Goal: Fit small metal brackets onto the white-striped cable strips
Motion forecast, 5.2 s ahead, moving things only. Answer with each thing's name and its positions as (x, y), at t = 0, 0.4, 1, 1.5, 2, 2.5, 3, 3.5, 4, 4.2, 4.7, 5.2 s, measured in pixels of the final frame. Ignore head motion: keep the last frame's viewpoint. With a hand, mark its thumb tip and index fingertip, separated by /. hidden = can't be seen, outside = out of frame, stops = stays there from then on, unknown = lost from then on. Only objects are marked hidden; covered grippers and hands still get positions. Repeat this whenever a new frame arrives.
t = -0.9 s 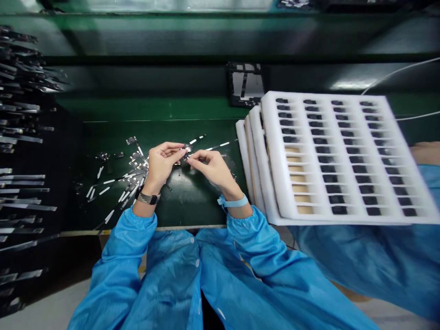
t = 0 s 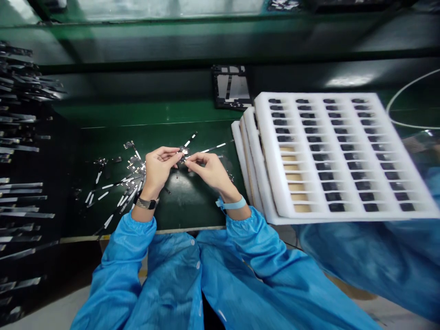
white-striped flex cable strip: (186, 145) (189, 147) (184, 106) (219, 77) (206, 93) stops
white-striped flex cable strip: hidden hidden hidden hidden hidden (143, 171) (143, 170) (149, 180) (183, 157) (185, 154) (186, 156) (182, 148)
left hand: (185, 154)/(180, 151) (187, 155)/(182, 152) (185, 102)/(182, 99) (219, 101)/(220, 105) (169, 110)/(170, 106) (142, 175)/(138, 170) (142, 171)/(138, 172) (152, 182)/(152, 172) (178, 157)/(172, 152) (180, 153)/(175, 149) (180, 155)/(175, 152) (178, 150)/(172, 150)
right hand: (184, 163)/(186, 167) (185, 162)/(186, 164) (193, 151)/(188, 153) (217, 137)/(211, 139) (255, 136)/(244, 135) (221, 195)/(223, 180) (223, 183)/(220, 171) (205, 182)/(205, 184) (216, 174)/(215, 177) (218, 181)/(217, 183) (210, 175)/(209, 179) (217, 166)/(218, 165)

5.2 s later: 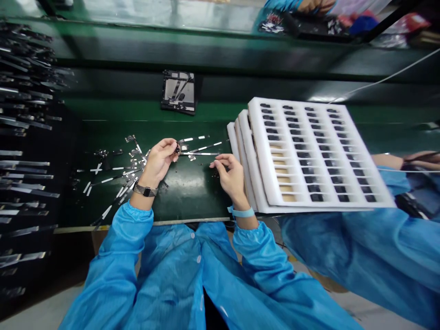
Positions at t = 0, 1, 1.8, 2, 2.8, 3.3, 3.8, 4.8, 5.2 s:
left hand: (180, 143)/(174, 143) (179, 143)/(172, 142) (184, 148)/(177, 147) (185, 148)/(177, 148) (188, 150)/(180, 149) (189, 150)/(181, 151) (191, 151)/(181, 151) (191, 152)/(180, 152) (174, 139)/(166, 139)
right hand: (215, 160)/(216, 160) (192, 150)/(192, 153) (187, 158)/(188, 160) (187, 158)/(189, 159) (188, 158)/(190, 160) (187, 158)/(189, 161) (187, 158)/(189, 160) (189, 157)/(191, 159) (200, 170)/(197, 159)

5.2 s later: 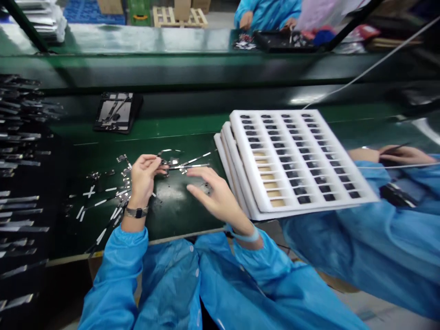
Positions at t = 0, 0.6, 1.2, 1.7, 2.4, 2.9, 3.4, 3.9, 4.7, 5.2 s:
white-striped flex cable strip: (165, 156) (157, 149) (157, 152) (156, 151) (151, 148) stops
small black plastic module: hidden hidden (258, 150) (258, 148) (201, 180) (178, 185) stops
small black plastic module: hidden hidden hidden hidden hidden hidden (255, 137) (256, 136) (181, 192) (180, 194)
left hand: (162, 158)/(156, 158) (153, 156)/(148, 154) (154, 155)/(148, 154) (153, 155)/(147, 155) (147, 153)/(140, 156) stops
right hand: (189, 186)/(185, 176) (264, 144)/(260, 149) (255, 149)/(256, 147) (254, 149)/(257, 146) (201, 185)/(206, 183) (219, 140)/(214, 142) (262, 138)/(255, 134) (263, 140)/(262, 134) (191, 184)/(190, 180) (173, 197)/(178, 188)

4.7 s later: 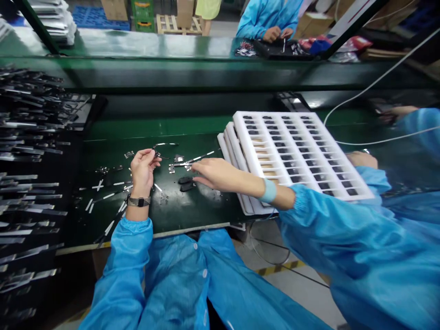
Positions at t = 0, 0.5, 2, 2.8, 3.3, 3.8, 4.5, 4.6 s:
white-striped flex cable strip: (159, 147) (161, 146) (150, 160) (175, 180) (175, 180) (179, 181) (177, 186) (176, 187)
left hand: (156, 149)/(150, 151) (156, 150)/(151, 152) (135, 144)/(139, 147) (176, 168)/(176, 165) (175, 167)/(176, 167) (178, 170)/(180, 168) (179, 174)/(179, 177) (179, 174)/(180, 177)
right hand: (197, 179)/(196, 175) (179, 192)/(183, 185) (187, 170)/(186, 170) (181, 168)/(181, 169) (180, 170)/(182, 173) (182, 172)/(179, 175) stops

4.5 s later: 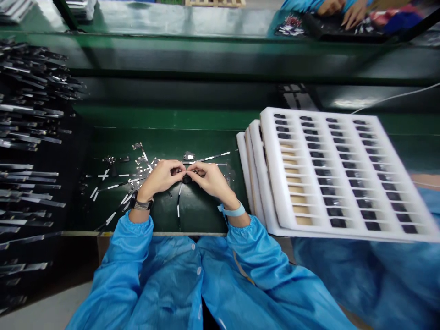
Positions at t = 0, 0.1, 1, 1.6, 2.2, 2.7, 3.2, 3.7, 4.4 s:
white-striped flex cable strip: (181, 186) (180, 187) (183, 186) (181, 187) (179, 187) (180, 188) (183, 191) (209, 167) (285, 65)
left hand: (186, 173)/(186, 177) (186, 173)/(186, 176) (185, 171)/(186, 168) (185, 172)/(187, 170) (184, 171)/(187, 171) (184, 174)/(187, 172) (188, 178)/(189, 175) (181, 152)/(178, 148) (272, 87)/(270, 90)
right hand: (185, 173)/(185, 175) (186, 173)/(185, 176) (186, 173)/(187, 177) (185, 174)/(187, 179) (184, 175)/(187, 178) (184, 176)/(187, 179) (187, 182)/(189, 182) (202, 152)/(195, 157) (242, 139)/(230, 145)

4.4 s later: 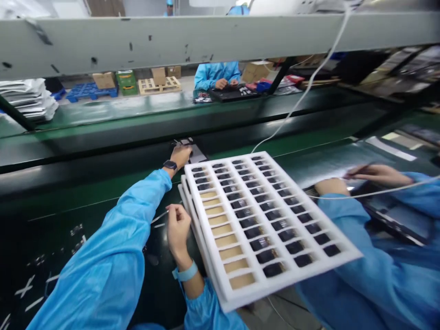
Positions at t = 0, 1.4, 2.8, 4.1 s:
white-striped flex cable strip: (184, 145) (123, 221) stops
white-striped flex cable strip: hidden (92, 265) (101, 247) (114, 218)
left hand: (193, 151)/(192, 153) (79, 290)/(82, 280) (105, 246)/(104, 239) (110, 229)/(107, 227)
right hand: (171, 205)/(166, 210) (171, 254)/(170, 250) (125, 242)/(128, 242) (127, 236)/(134, 234)

